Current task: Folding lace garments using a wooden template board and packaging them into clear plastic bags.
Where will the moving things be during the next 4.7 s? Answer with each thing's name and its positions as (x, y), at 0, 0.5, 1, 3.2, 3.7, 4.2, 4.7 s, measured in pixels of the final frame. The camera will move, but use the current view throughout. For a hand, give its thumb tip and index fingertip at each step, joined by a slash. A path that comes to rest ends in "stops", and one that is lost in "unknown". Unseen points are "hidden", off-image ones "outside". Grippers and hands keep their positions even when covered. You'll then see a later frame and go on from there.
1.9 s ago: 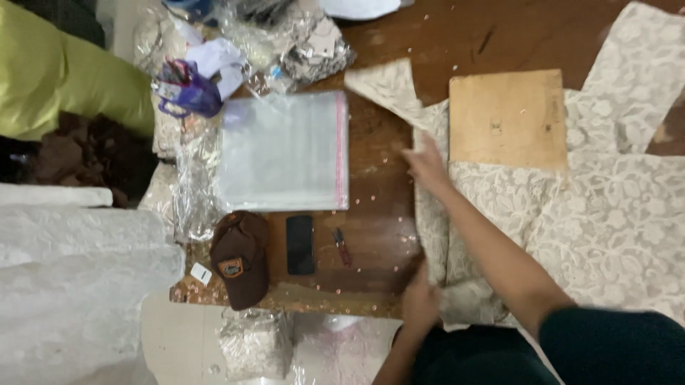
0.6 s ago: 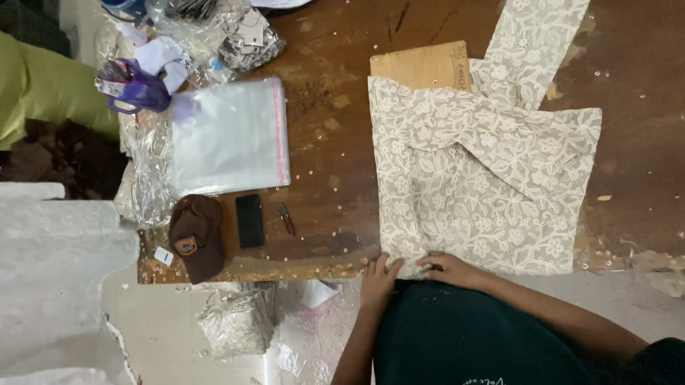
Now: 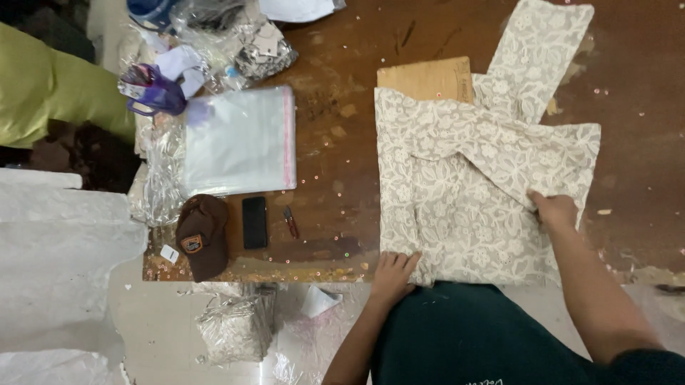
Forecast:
cream lace garment: (484, 184) (481, 181) (486, 190) (423, 177) (417, 181) (391, 166) (414, 173)
left hand: (415, 284)/(420, 253) (417, 281)/(425, 256) (421, 279)/(422, 264) (433, 273)/(428, 274) (338, 193)/(317, 195) (302, 131)/(294, 123) (326, 145)/(313, 130)
right hand: (530, 189)/(537, 207) (552, 201)/(551, 199) (465, 268)/(454, 255) (392, 219)/(387, 196) (425, 237)/(428, 219) stops

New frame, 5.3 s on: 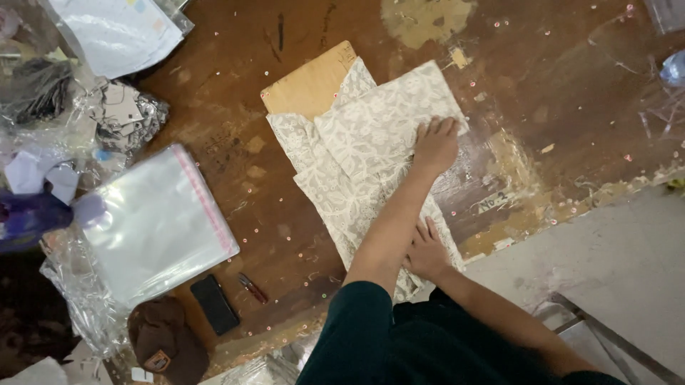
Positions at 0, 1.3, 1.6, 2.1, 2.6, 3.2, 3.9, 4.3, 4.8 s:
cream lace garment: (375, 166) (363, 193) (365, 188) (369, 195) (370, 190) (350, 156) (375, 238) (365, 246) (370, 226)
wooden template board: (308, 86) (308, 86) (308, 86) (308, 86) (308, 86) (304, 103) (333, 185) (347, 207) (410, 286)
left hand: (453, 144)/(456, 125) (340, 193)/(325, 174) (373, 197)/(358, 180) (363, 259)/(359, 239) (344, 261)/(363, 246) (311, 212)/(315, 216) (323, 246)/(315, 241) (314, 281)/(297, 268) (336, 291)/(328, 275)
right hand: (393, 257)/(395, 232) (357, 196)/(355, 167) (349, 210)/(344, 187) (402, 212)/(389, 198) (422, 205)/(397, 195) (396, 157)/(406, 161) (409, 210)/(420, 203) (417, 227)/(418, 189) (390, 210)/(402, 181)

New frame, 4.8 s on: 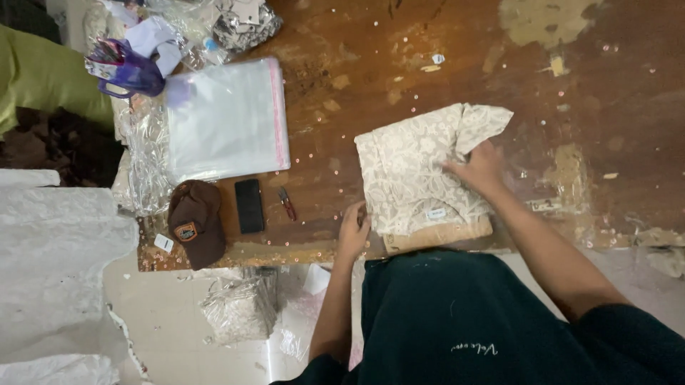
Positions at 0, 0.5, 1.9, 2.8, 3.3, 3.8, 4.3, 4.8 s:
cream lace garment: (423, 169) (433, 165) (439, 164) (431, 161) (438, 172) (429, 168) (428, 172) (431, 147)
wooden template board: (437, 235) (447, 235) (447, 235) (447, 235) (447, 235) (442, 243) (438, 241) (468, 200)
left hand: (368, 218)/(365, 203) (375, 209)/(370, 204) (410, 197)/(402, 176) (475, 161)/(478, 150) (484, 109)/(473, 109) (388, 196)/(373, 191) (387, 197)/(367, 196) (405, 183)/(388, 187)
right hand: (446, 162)/(465, 144) (519, 164)/(525, 169) (518, 132)/(540, 122) (474, 141)/(480, 138) (480, 169)/(482, 166) (471, 175)/(478, 173) (469, 191)/(484, 188) (488, 192)/(493, 196)

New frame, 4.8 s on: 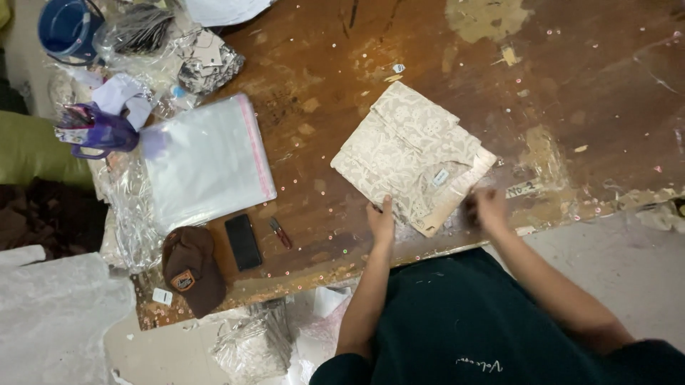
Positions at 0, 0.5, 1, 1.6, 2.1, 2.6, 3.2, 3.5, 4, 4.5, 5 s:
cream lace garment: (409, 155) (406, 153) (407, 192) (415, 210) (399, 203) (404, 198) (398, 188) (402, 193) (470, 204) (490, 208) (468, 203)
wooden template board: (455, 198) (519, 218) (529, 107) stops
clear plastic bag: hidden hidden hidden hidden hidden hidden (201, 156) (238, 155) (357, 189) (363, 180) (384, 165)
left hand: (391, 193)/(375, 199) (380, 196)/(383, 199) (368, 216)/(355, 221) (381, 213)/(359, 215) (382, 208)/(356, 205) (345, 194)/(348, 193) (244, 174)/(244, 174) (292, 171)/(291, 170) (404, 224)/(397, 215) (411, 184)/(416, 171) (449, 204)/(458, 192)
right hand: (472, 188)/(478, 191) (566, 255)/(565, 260) (495, 166)/(505, 159) (415, 178)/(440, 141) (394, 194)/(401, 163) (386, 188)/(405, 172) (385, 183)/(399, 169) (391, 185)/(402, 169) (458, 192)/(468, 169) (474, 206)/(479, 182) (447, 205)/(457, 196)

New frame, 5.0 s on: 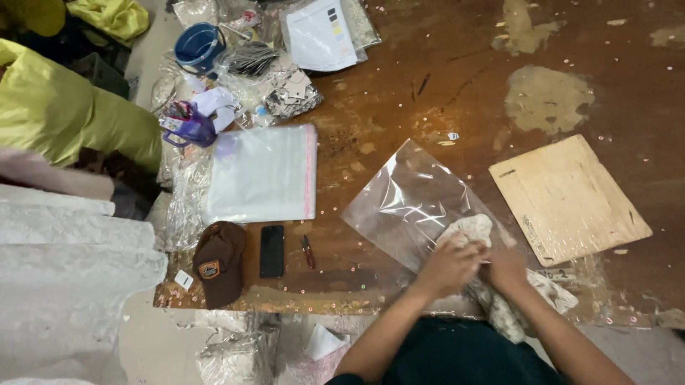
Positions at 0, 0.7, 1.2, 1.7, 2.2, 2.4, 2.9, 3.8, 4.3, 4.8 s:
cream lace garment: (495, 273) (487, 259) (488, 263) (482, 257) (465, 244) (462, 243) (460, 244) (454, 242) (456, 240) (436, 223)
clear plastic bag: (423, 214) (460, 207) (477, 230) (471, 238) (462, 235) (459, 236) (457, 237) (450, 235) (451, 232) (436, 223)
left hand: (477, 265)/(488, 257) (492, 272)/(482, 247) (473, 255)/(484, 263) (471, 280)/(474, 279) (429, 259)/(432, 259) (417, 249)/(433, 259) (436, 246)/(415, 252) (487, 321)/(493, 275) (478, 308)/(490, 296) (470, 296)/(475, 267)
right hand: (473, 269)/(485, 264) (476, 232)/(488, 217) (472, 226)/(485, 220) (469, 220)/(476, 220) (450, 236)/(473, 203) (453, 236)/(471, 208) (444, 239)/(455, 218) (494, 259)/(486, 236) (464, 264)/(470, 241) (443, 250)/(442, 229)

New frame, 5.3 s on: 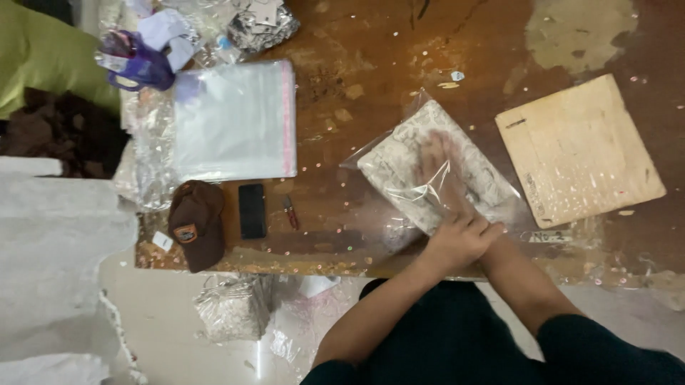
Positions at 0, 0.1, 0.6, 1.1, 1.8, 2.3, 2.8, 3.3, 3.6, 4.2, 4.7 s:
cream lace garment: (437, 173) (439, 176) (424, 175) (427, 197) (432, 199) (434, 199) (451, 182) (442, 154) (441, 168) stops
clear plastic bag: (433, 171) (436, 173) (420, 169) (429, 197) (436, 201) (438, 200) (453, 188) (443, 167) (444, 180) stops
left hand: (490, 232)/(499, 227) (490, 237)/(505, 226) (469, 244)/(482, 222) (417, 180)/(402, 158) (425, 229)/(417, 204) (426, 236)/(397, 216) (452, 255)/(431, 223) (396, 229)/(410, 211) (411, 241)/(427, 225) (392, 243)/(394, 238) (394, 235)/(400, 238)
right hand: (411, 164)/(427, 137) (408, 150)/(427, 126) (402, 132)/(441, 110) (436, 213)/(466, 187) (452, 238)/(464, 213) (461, 225)/(485, 198) (479, 258)/(479, 263) (507, 212)/(506, 199) (484, 244)/(478, 219) (401, 255)/(398, 252) (395, 259)/(399, 257)

